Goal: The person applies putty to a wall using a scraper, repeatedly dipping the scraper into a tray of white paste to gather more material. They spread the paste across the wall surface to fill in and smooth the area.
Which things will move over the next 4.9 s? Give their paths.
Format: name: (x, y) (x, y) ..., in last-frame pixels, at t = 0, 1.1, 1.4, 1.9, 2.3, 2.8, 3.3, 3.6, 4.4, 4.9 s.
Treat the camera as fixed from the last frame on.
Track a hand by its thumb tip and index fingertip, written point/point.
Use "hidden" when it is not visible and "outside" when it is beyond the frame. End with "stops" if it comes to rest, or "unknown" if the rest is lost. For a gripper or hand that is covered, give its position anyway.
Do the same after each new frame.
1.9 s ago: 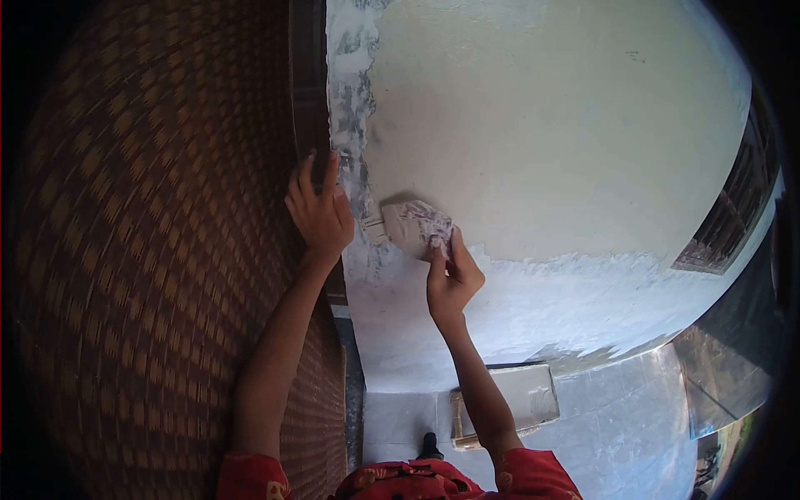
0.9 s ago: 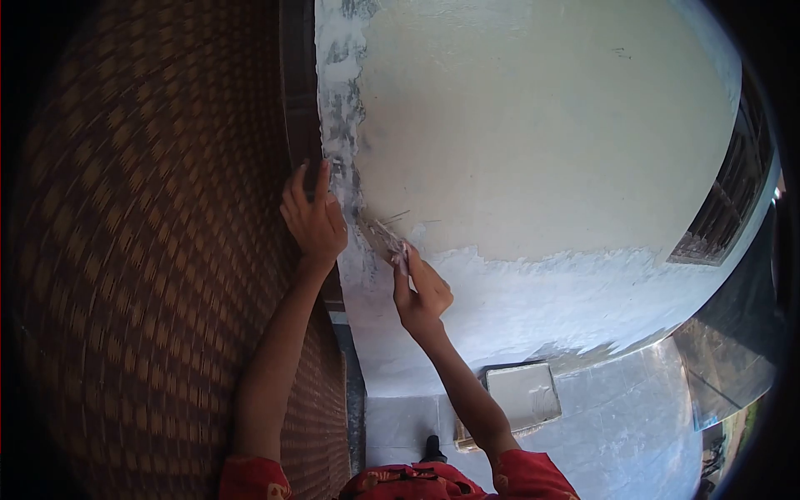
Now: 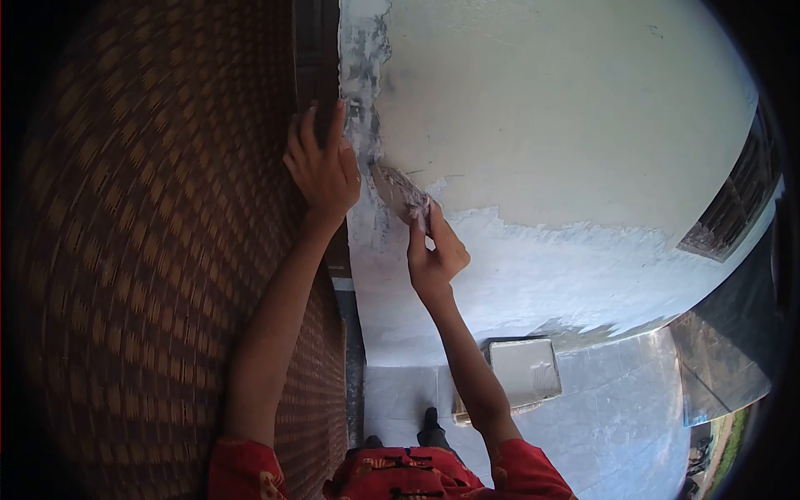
putty-covered flat scraper: (402, 197) (453, 189) (468, 193) (480, 194) (417, 202) (411, 203) (388, 211) (495, 205) (445, 204) (486, 188)
left hand: (342, 140)/(336, 102) (344, 123)/(339, 81) stops
right hand: (420, 218)/(440, 195) (459, 211)/(481, 191) (477, 212)/(499, 199) (494, 216)/(512, 202) (434, 221)/(453, 203) (428, 222)/(445, 203) (406, 229)/(419, 206) (509, 225)/(526, 211) (459, 225)/(477, 209) (498, 210)/(517, 197)

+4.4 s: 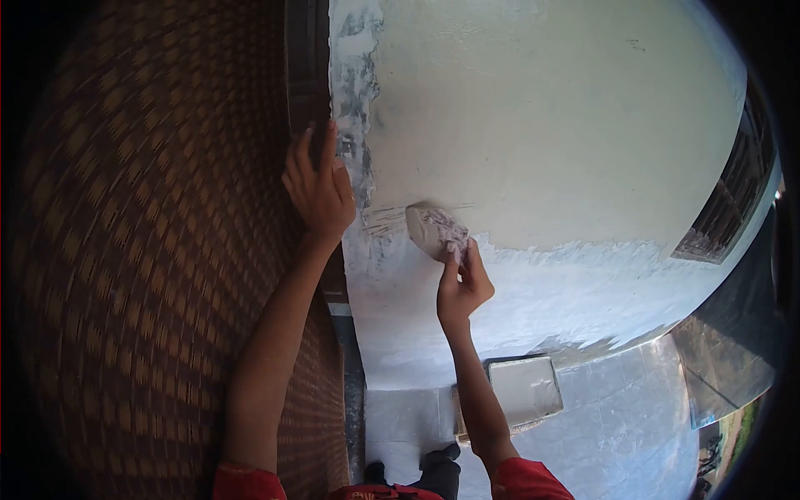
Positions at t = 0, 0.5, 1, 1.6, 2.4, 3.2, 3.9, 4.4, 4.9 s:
putty-covered flat scraper: (436, 232) (475, 216) (451, 218) (411, 219) (521, 235) (665, 418) (605, 422) (578, 407) (559, 393)
left hand: (336, 160)/(333, 122) (336, 161)/(328, 123) (335, 161)/(328, 123) (334, 162)/(331, 124) (334, 161)/(332, 123) (586, 392)/(600, 368) (554, 432)/(553, 418) (539, 441)/(529, 437) (526, 426)/(517, 432)
right hand: (451, 252)/(467, 236) (487, 237)/(505, 223) (466, 239)/(484, 222) (430, 237)/(446, 218) (536, 253)/(551, 238) (668, 433)/(677, 426) (608, 431)/(611, 428) (584, 410)/(584, 408) (564, 391)/(563, 386)

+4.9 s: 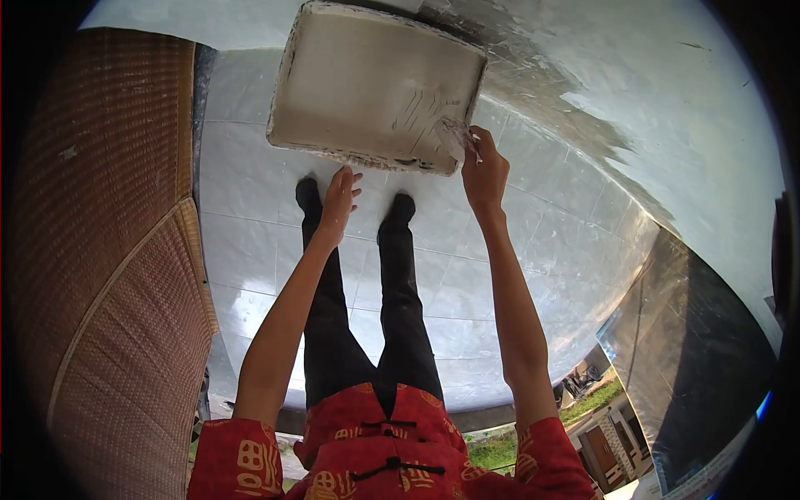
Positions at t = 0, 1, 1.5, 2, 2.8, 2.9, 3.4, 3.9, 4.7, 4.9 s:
putty-covered flat scraper: (455, 139) (414, 152) (423, 150) (311, 85) hidden hidden hidden hidden hidden hidden
left hand: (348, 165)/(348, 168) (364, 154)/(371, 161) (366, 153)/(370, 158) (211, 169)/(236, 151) unknown
right hand: (470, 143)/(472, 129) (430, 154)/(423, 144) (441, 144)/(427, 129) (353, 57)/(348, 26) unknown

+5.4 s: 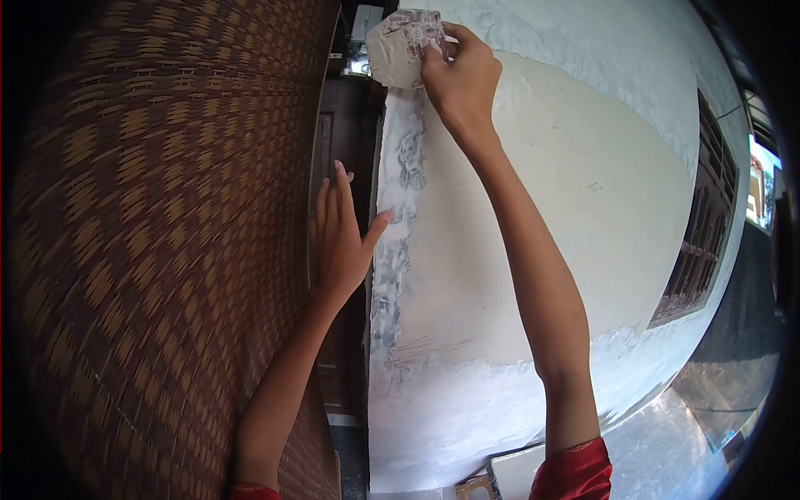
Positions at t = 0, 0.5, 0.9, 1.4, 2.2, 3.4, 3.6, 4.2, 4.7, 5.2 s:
putty-covered flat scraper: (405, 47) (417, 53) (446, 44) (441, 57) (445, 70) (437, 73) (523, 70) (447, 45) (442, 63) (449, 63)
left hand: (389, 216)/(336, 166) (388, 216)/(330, 165) (387, 218)/(334, 165) (389, 218)/(335, 163) (388, 212)/(332, 152) (394, 214)/(333, 155) (392, 214)/(332, 155) (393, 214)/(344, 155) (398, 212)/(359, 150) (400, 213)/(359, 148)
right hand: (435, 48)/(442, 31) (442, 47)/(455, 33) (473, 45)/(491, 29) (469, 59)/(483, 44) (475, 73)/(484, 56) (464, 73)/(477, 57) (545, 77)/(553, 69) (477, 45)/(487, 34) (469, 63)/(480, 47) (482, 65)/(493, 50)

